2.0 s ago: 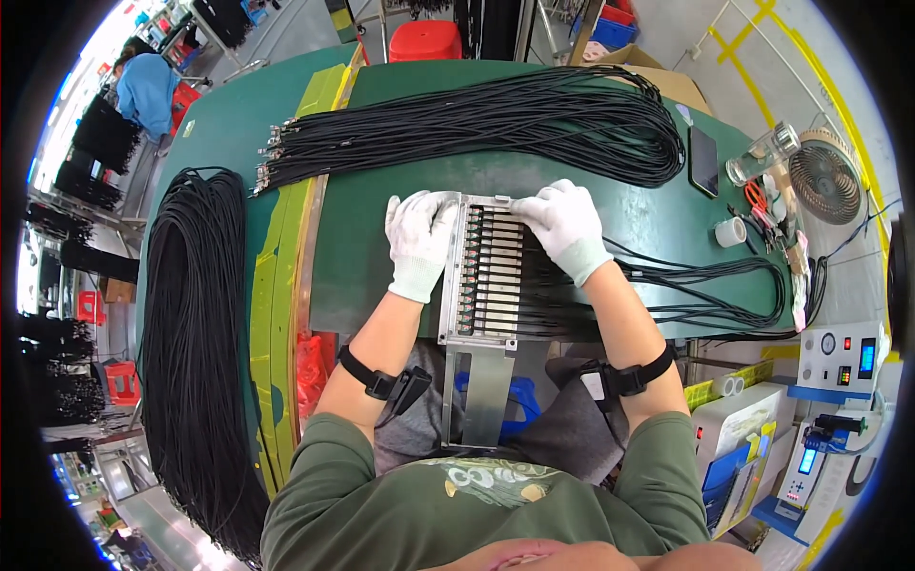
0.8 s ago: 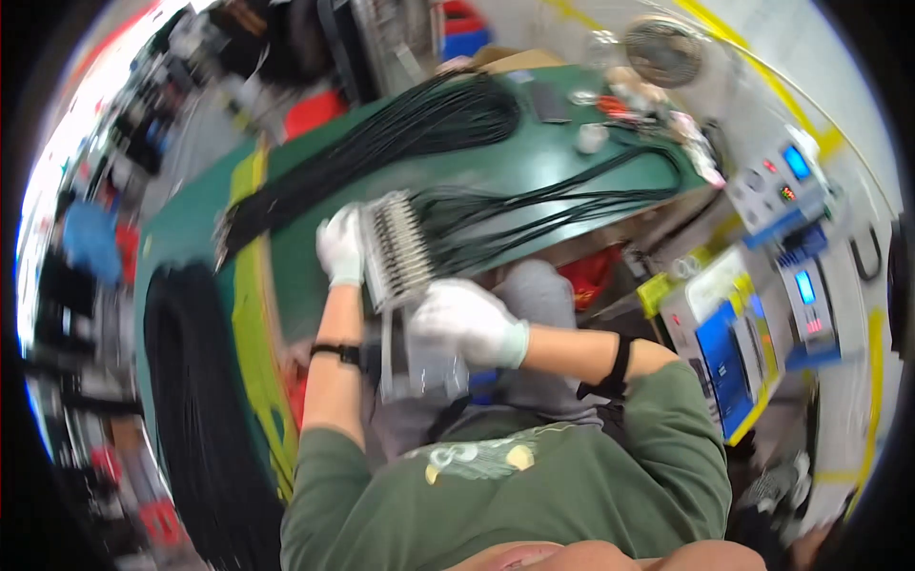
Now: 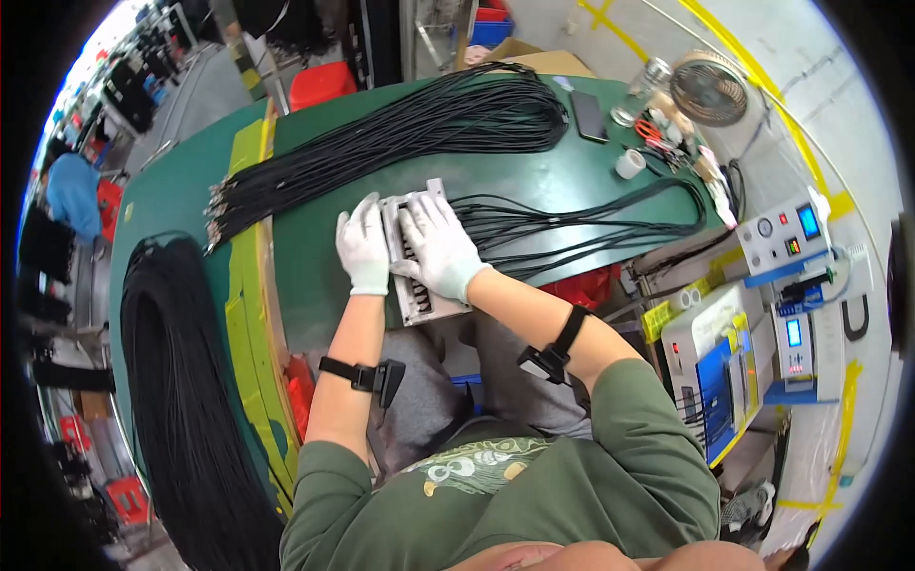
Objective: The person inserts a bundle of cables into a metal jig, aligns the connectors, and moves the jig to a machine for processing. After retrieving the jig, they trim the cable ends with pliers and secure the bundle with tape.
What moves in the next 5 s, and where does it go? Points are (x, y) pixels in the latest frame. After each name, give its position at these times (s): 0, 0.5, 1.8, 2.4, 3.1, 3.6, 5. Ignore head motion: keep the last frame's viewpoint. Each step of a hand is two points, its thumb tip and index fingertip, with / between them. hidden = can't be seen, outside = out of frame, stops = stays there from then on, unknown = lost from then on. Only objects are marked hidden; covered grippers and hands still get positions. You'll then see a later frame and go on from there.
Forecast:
metal jig with hinged lid: (425, 260) (490, 249) (552, 272) (433, 240) (453, 240) (520, 239) (737, 363)
metal jig with hinged lid: (741, 385) (741, 385) (733, 341) (463, 296) (469, 302) (496, 309) (518, 208)
small bunch of black cables: (586, 228) (586, 228) (586, 228) (612, 217) (634, 232) (641, 239) (693, 403)
small bunch of black cables: (696, 417) (696, 417) (715, 389) (549, 338) (554, 359) (580, 358) (587, 302)
left hand: (370, 206)/(374, 197) (392, 185)/(397, 177) (625, 330)/(618, 293) (452, 333)/(447, 301) (441, 335)/(438, 304) (469, 342)/(464, 300) (496, 219)/(480, 200)
right hand: (394, 266)/(407, 209) (428, 238)/(442, 192) (771, 357)/(769, 353) (420, 206)/(429, 184) (442, 195)/(461, 182) (524, 207)/(536, 189) (759, 379)/(758, 388)

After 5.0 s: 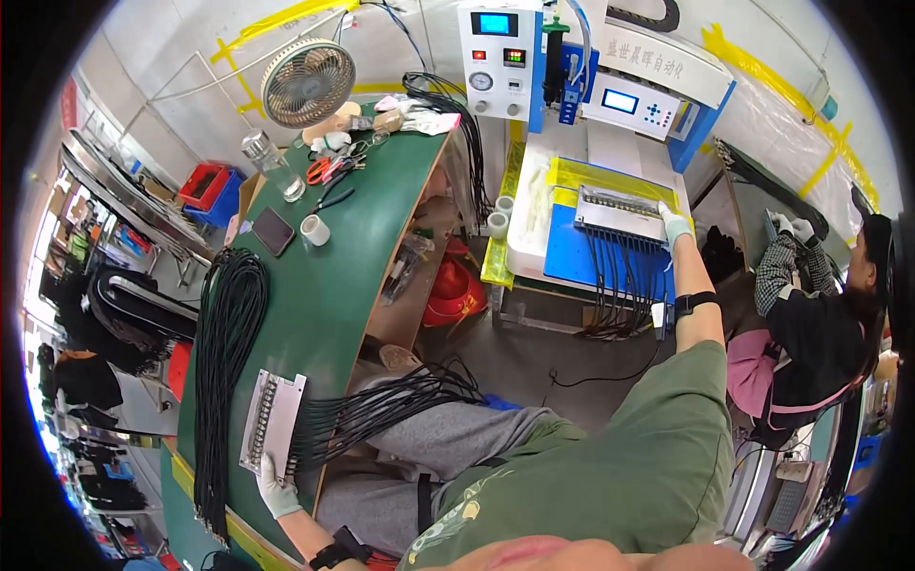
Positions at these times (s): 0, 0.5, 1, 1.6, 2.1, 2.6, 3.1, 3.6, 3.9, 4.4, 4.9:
metal jig with hinged lid: (620, 216) (617, 217) (622, 186) stops
metal jig with hinged lid: (273, 424) (272, 424) (273, 423) (272, 424) (273, 425) (276, 426) (284, 426) (289, 442) (307, 436) (304, 439) (300, 456)
small bunch of black cables: (623, 293) (604, 312) (609, 299) (600, 278) (592, 276) (615, 279) stops
small bunch of black cables: (386, 404) (390, 401) (393, 403) (387, 406) (385, 402) (382, 407) (371, 412) (354, 451) (345, 462) (338, 483) (319, 503)
left hand: (262, 457)/(256, 444) (263, 454)/(256, 443) (264, 456)/(261, 443) (262, 458)/(261, 447) (264, 456)/(263, 446) (272, 460)/(272, 455) (297, 471)/(274, 462) (299, 487)/(272, 480) (306, 503)/(278, 497) (308, 521)/(280, 511) outside
right hand: (654, 203)/(667, 206) (654, 209)/(667, 219) (680, 299)/(680, 264) (619, 218)/(624, 221) (589, 198)/(592, 201) (472, 228)/(485, 223) (294, 375)/(315, 379) (285, 407)/(300, 398) (290, 417)/(306, 413) (272, 436)/(283, 437) (289, 495)/(286, 487)

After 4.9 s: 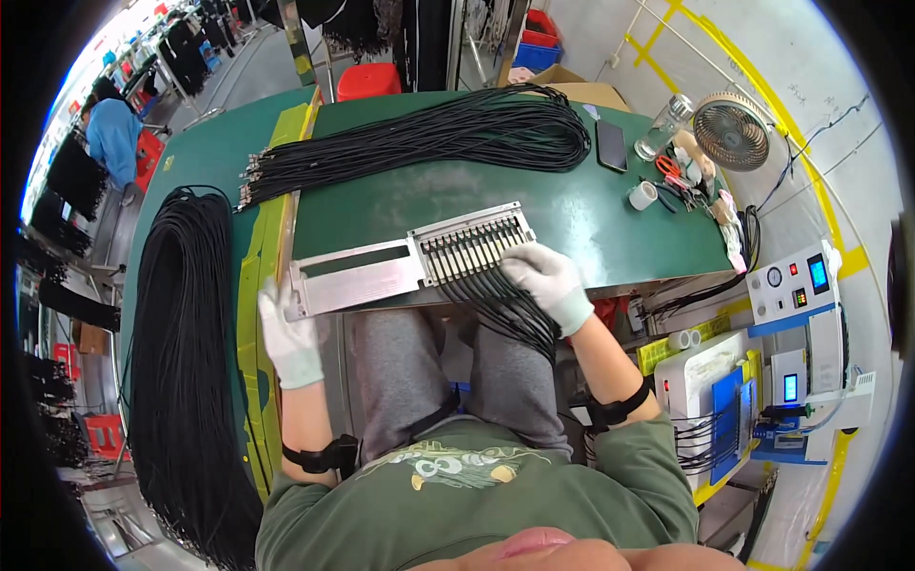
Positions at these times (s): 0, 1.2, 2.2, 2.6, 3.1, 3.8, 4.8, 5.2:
small bunch of black cables: (515, 310) (554, 287) (628, 298) (610, 298) (588, 295) (589, 302) stops
dark-handled cutting pliers: (668, 196) (668, 196) (673, 220) (647, 279) (596, 300) (595, 304) (601, 309) (609, 307)
left hand: (268, 292)/(277, 268) (518, 245)/(522, 248) (602, 249)/(606, 251) (600, 270)/(597, 259) (578, 277)/(580, 272) (579, 288)/(581, 280) (577, 287)/(586, 282) (569, 281)/(582, 277)
right hand: (505, 270)/(501, 260) (583, 241)/(582, 232) (687, 231)/(694, 227) (670, 283)/(657, 265) (620, 311)/(624, 275) (619, 314)/(622, 279) (625, 322)/(626, 287) (630, 315)/(632, 284)

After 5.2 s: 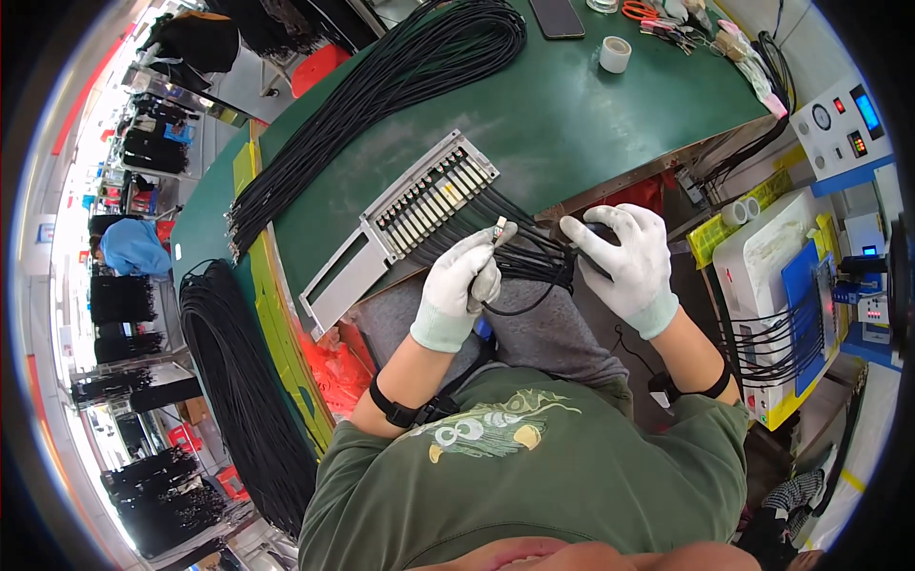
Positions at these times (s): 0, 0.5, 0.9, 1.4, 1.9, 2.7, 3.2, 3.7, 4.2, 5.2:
small bunch of black cables: (532, 260) (525, 263) (496, 243) (524, 255) (524, 263) (527, 247) (513, 237) (502, 262) (470, 266) (436, 293)
dark-handled cutting pliers: (583, 240) (577, 249) (552, 219) (557, 230) (556, 253) (570, 251) (561, 260) (619, 105) (624, 114) (624, 114)
left hand: (485, 246)/(510, 229) (487, 240)/(503, 244) (537, 278)/(552, 299) (512, 260)/(521, 252) (503, 261)/(508, 246) (504, 268)/(514, 263) (507, 283)/(513, 276) (439, 277)/(450, 271) (414, 266)/(408, 241) (380, 296)/(343, 252)
right hand: (594, 258)/(570, 223) (584, 271)/(563, 234) (549, 247)/(534, 219) (559, 260)/(548, 218) (573, 275)/(547, 237) (595, 270)/(564, 244) (594, 270)/(555, 257) (611, 115)/(613, 90) (502, 252)/(499, 242) (426, 273)/(418, 291)

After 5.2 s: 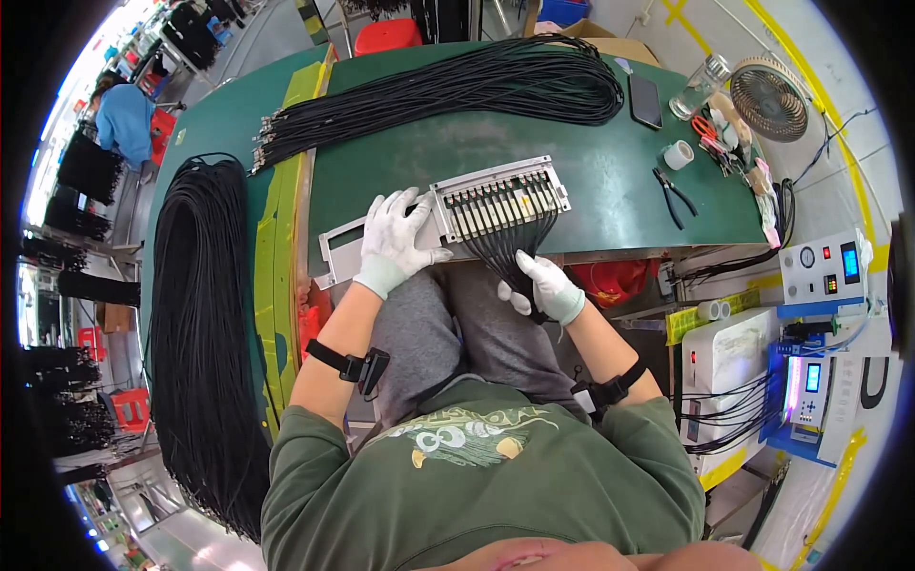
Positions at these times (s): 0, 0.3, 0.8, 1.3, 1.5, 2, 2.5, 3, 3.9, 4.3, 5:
small bunch of black cables: (520, 268) (530, 262) (601, 286) (612, 301) (612, 300) (600, 294) (605, 323) (534, 278) hidden hidden hidden
large bundle of black cables: (443, 90) (443, 90) (443, 90) (443, 90) (443, 90) (443, 90) (443, 90) (443, 90) (435, 110) (451, 97) (451, 114)
left hand: (443, 253)/(428, 194) (443, 255)/(428, 196) (500, 282)/(493, 211) (629, 261)/(641, 256) (633, 277)/(640, 272) (604, 252)/(618, 249) (632, 304)/(631, 302) (462, 176)/(502, 189) (305, 176)/(292, 114) (317, 121)/(335, 82) (318, 113)/(328, 72)
right hand: (524, 246)/(497, 261) (536, 257)/(516, 268) (597, 303)/(573, 302) (625, 306)/(604, 295) (613, 297)/(597, 289) (613, 313)/(602, 295) (599, 328)/(594, 314) (605, 319)/(610, 298) (502, 137)/(506, 85) (505, 118)/(510, 73) (573, 133)/(578, 86)

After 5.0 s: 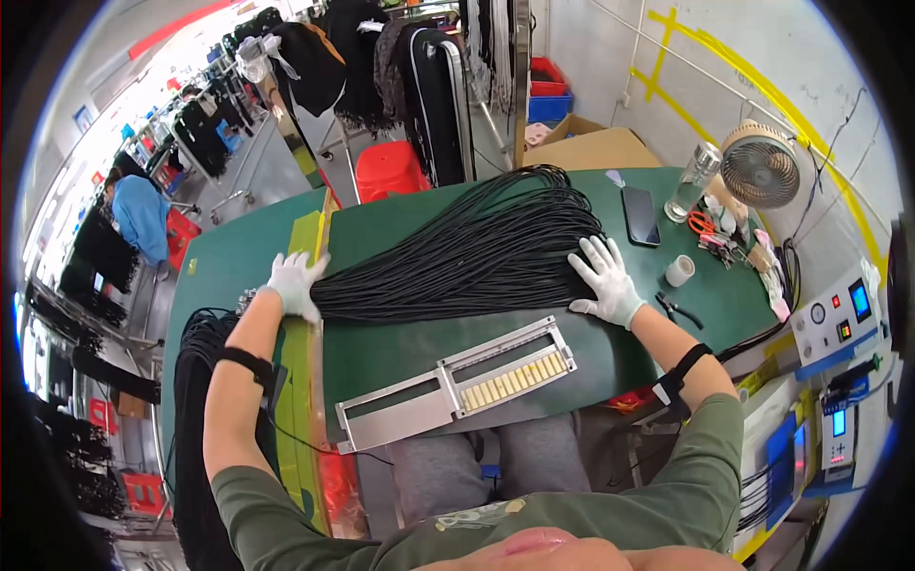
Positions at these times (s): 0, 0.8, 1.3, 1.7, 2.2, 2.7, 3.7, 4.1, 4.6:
large bundle of black cables: (450, 271) (456, 274) (453, 280) (449, 281) (459, 277) (473, 270) (475, 278) (474, 295) (474, 295)
roll of clear tape: (679, 271) (679, 271) (679, 271) (679, 271) (679, 271) (679, 271) (666, 278) (642, 316) (584, 360)
left hand: (318, 305)/(322, 258) (561, 254)/(544, 208) (555, 282)/(553, 234) (558, 279)/(553, 242) (567, 283)/(558, 250) (566, 276)/(559, 244) (577, 296)/(574, 245) (521, 365)/(518, 344) (583, 384)/(571, 364)

